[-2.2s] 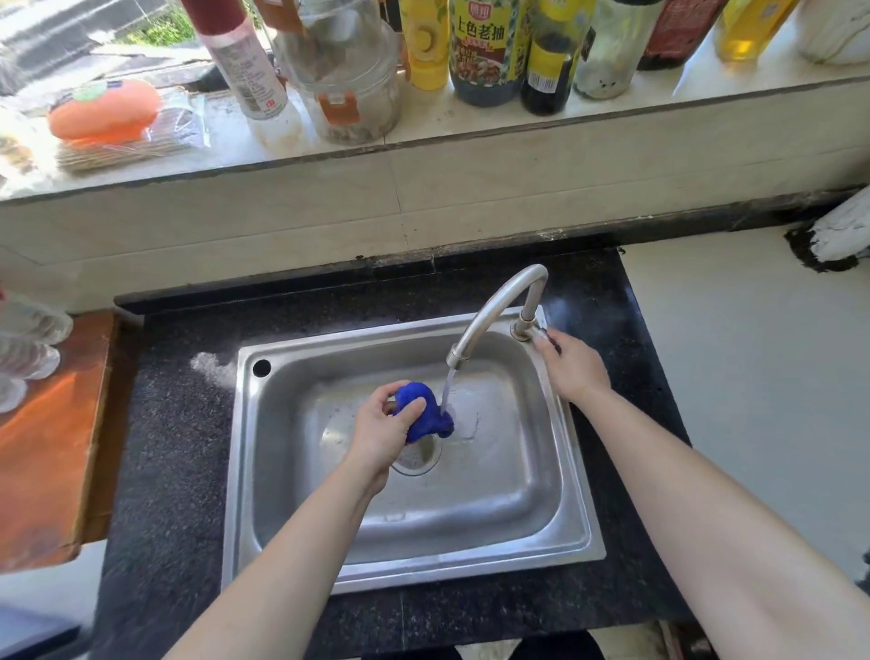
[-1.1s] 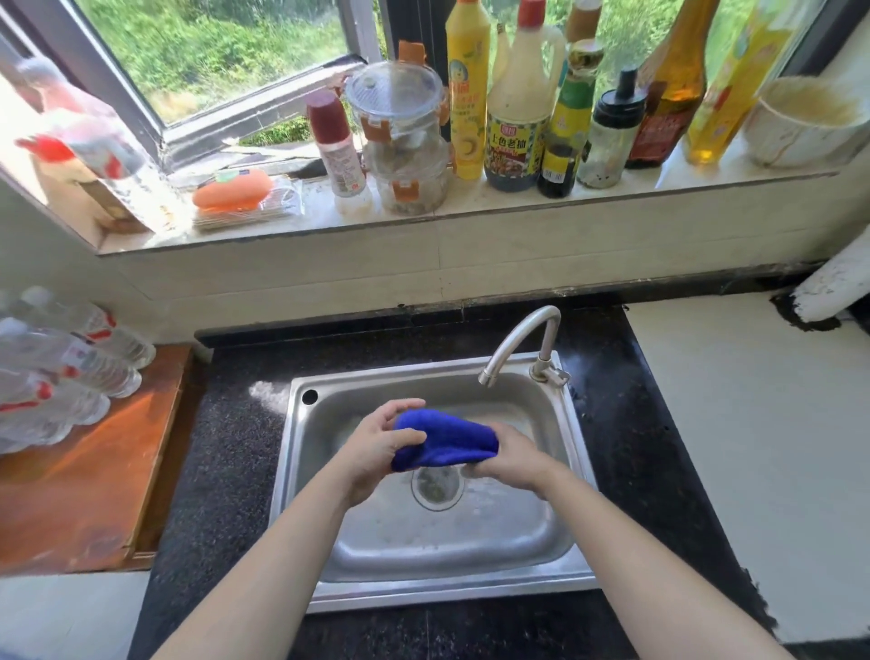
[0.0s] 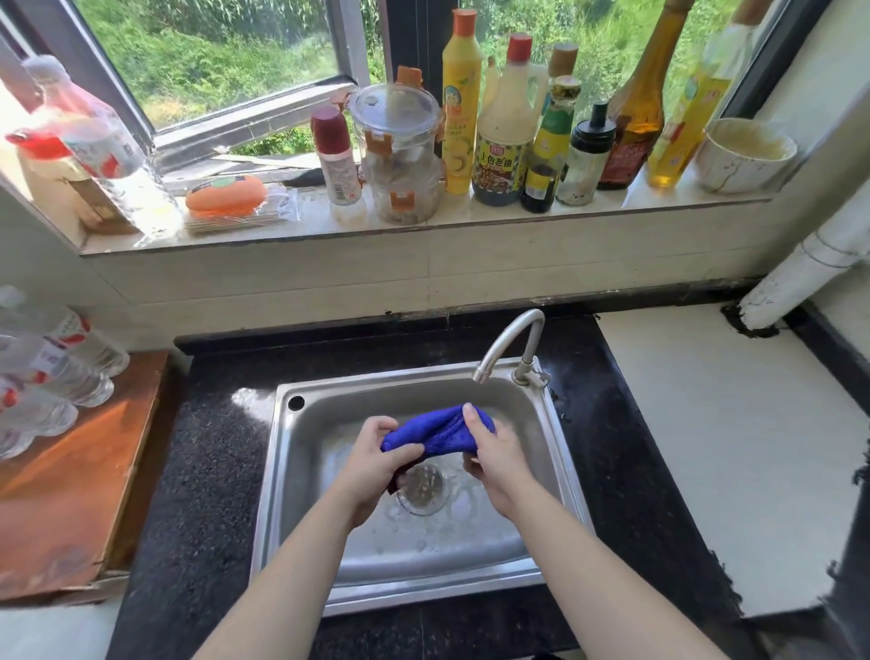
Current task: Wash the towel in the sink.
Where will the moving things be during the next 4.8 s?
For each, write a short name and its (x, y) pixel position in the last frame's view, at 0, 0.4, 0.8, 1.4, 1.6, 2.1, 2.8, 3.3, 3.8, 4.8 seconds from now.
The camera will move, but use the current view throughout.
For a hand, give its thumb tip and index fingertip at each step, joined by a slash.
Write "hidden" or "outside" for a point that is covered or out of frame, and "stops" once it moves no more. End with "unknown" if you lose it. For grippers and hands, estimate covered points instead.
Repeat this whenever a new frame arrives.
blue towel: (438, 431) (438, 423) (447, 431) (441, 449) (435, 450) (434, 451) (446, 452) (432, 428) (424, 439) (408, 419)
left hand: (420, 451)/(403, 437) (416, 417)/(425, 415) (433, 413)/(438, 417) (412, 424)/(417, 419) (415, 413)/(406, 409) (400, 418)/(396, 408) (444, 473)/(433, 440) (411, 438)/(421, 437) (425, 438)/(424, 422) (385, 424)/(393, 418)
right hand: (464, 406)/(457, 423) (460, 400)/(467, 393) (476, 400)/(478, 390) (480, 417)/(482, 403) (475, 409)/(470, 404) (473, 405)/(465, 406) (468, 399)/(458, 399) (456, 395)/(444, 388) (429, 454)/(426, 397) (439, 434)/(446, 394)

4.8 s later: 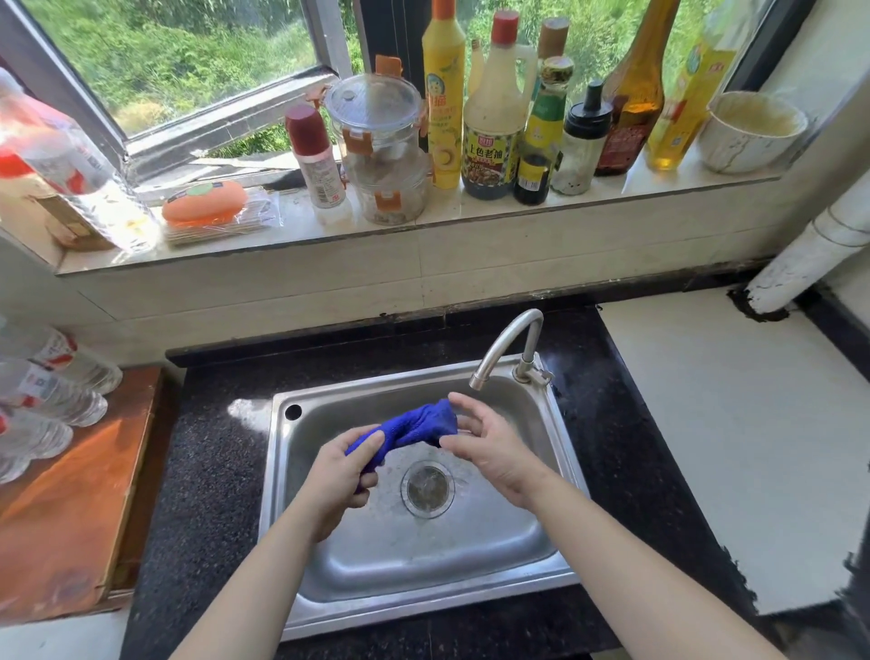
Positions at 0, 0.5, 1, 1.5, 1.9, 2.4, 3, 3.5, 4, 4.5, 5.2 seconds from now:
blue towel: (405, 430) (439, 447) (441, 470) (421, 453) (443, 485) (447, 467) (430, 439) (418, 447) (407, 450) (410, 459) (402, 480)
left hand: (382, 436)/(390, 429) (429, 464)/(426, 444) (439, 484)/(433, 468) (412, 457)/(417, 451) (450, 524)/(448, 502) (436, 481)/(430, 463) (414, 450)/(420, 449) (408, 447)/(413, 451) (395, 467)/(402, 430) (390, 447)/(395, 445) (398, 483)/(428, 473)
right hand: (438, 445)/(444, 402) (456, 395)/(462, 398) (457, 416)/(464, 419) (452, 398)/(439, 392) (452, 397)/(449, 410) (471, 434)/(468, 430) (466, 388)/(451, 398) (438, 443)/(433, 396) (426, 457)/(440, 446) (422, 470)/(419, 445) (452, 440)/(425, 421)

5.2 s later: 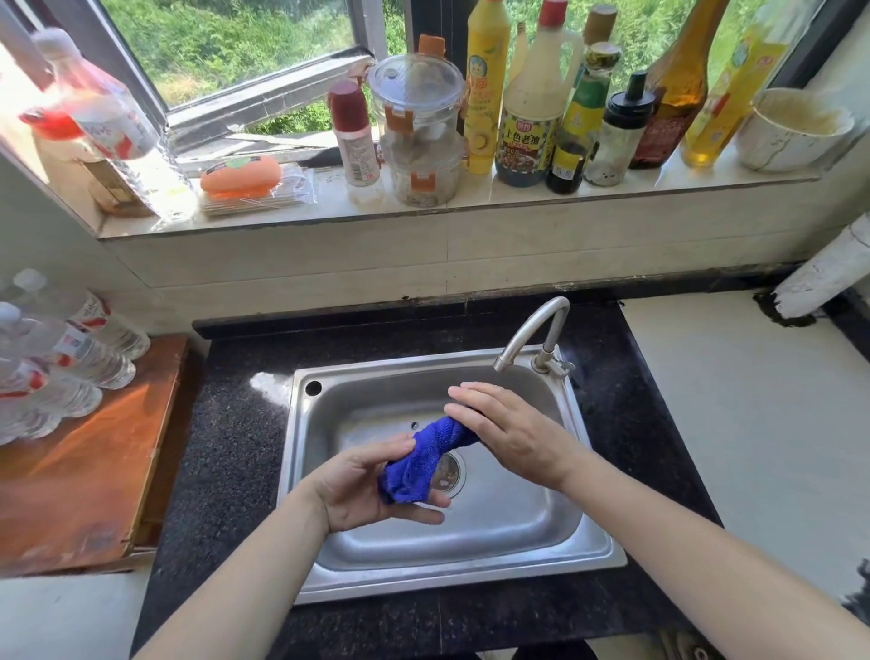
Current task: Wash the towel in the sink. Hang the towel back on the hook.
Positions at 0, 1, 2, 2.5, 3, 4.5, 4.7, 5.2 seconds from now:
blue towel: (426, 455) (421, 428) (423, 417) (419, 443) (417, 449) (448, 553) outside hidden
left hand: (425, 455)/(451, 450) (401, 438)/(399, 419) (406, 426)/(409, 405) (396, 443)/(397, 420) (365, 422)/(358, 426) (410, 543)/(426, 536) outside unknown
right hand: (474, 421)/(450, 400) (433, 437)/(437, 454) (428, 423)/(431, 410) (435, 444)/(449, 450) (441, 460)/(476, 462) (496, 512)/(493, 493) (421, 603)/(411, 603) unknown

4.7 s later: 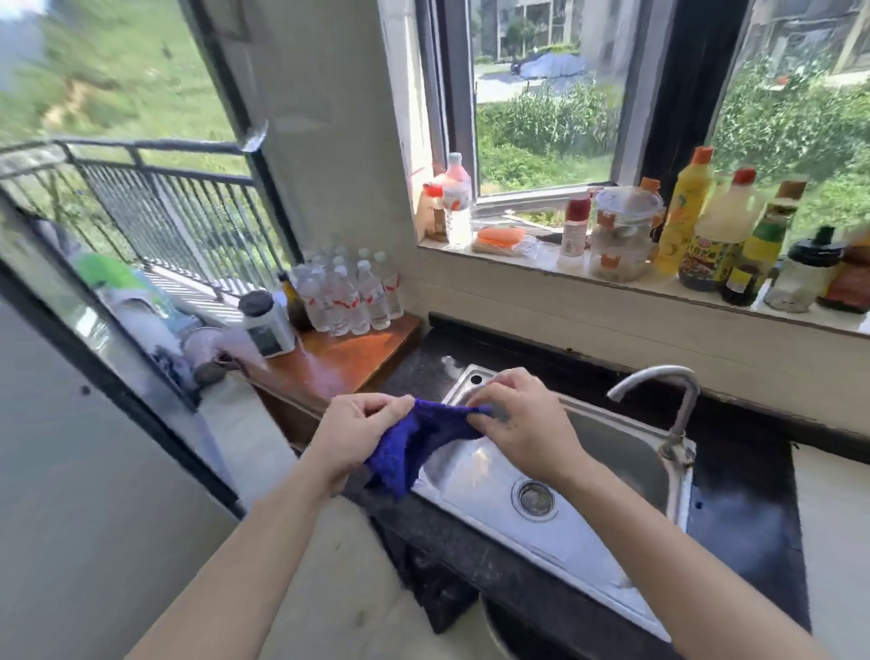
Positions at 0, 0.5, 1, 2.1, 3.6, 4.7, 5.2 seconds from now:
blue towel: (419, 437) outside outside outside outside outside outside
left hand: (409, 401)/(415, 418) outside outside outside outside outside outside
right hand: (476, 417)/(472, 408) outside outside outside outside outside outside

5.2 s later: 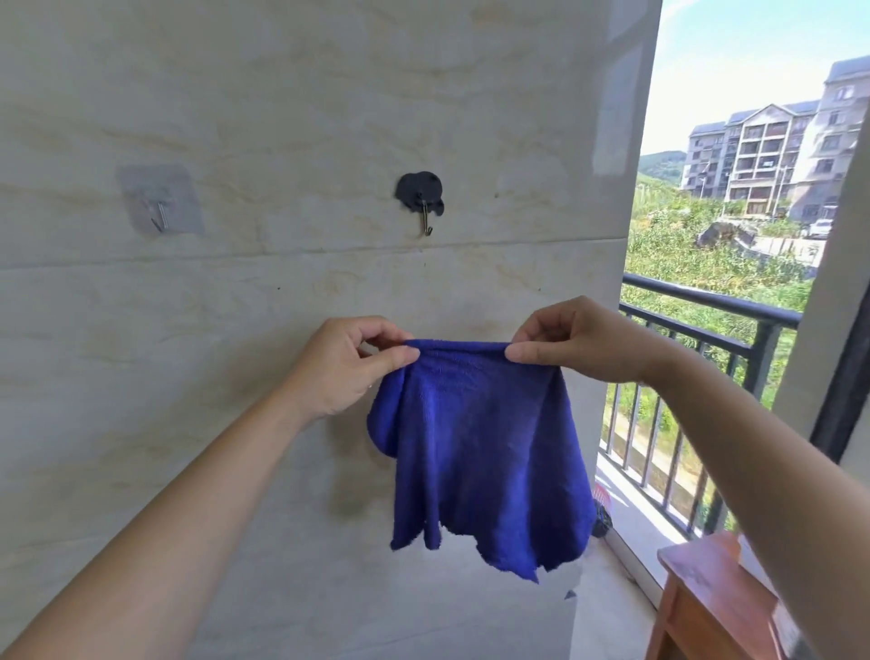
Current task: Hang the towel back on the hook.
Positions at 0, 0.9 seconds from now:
blue towel: (483, 449) (435, 354)
left hand: (417, 354)/(414, 351) (401, 242)/(395, 247)
right hand: (511, 352)/(511, 356) (456, 248)/(447, 244)

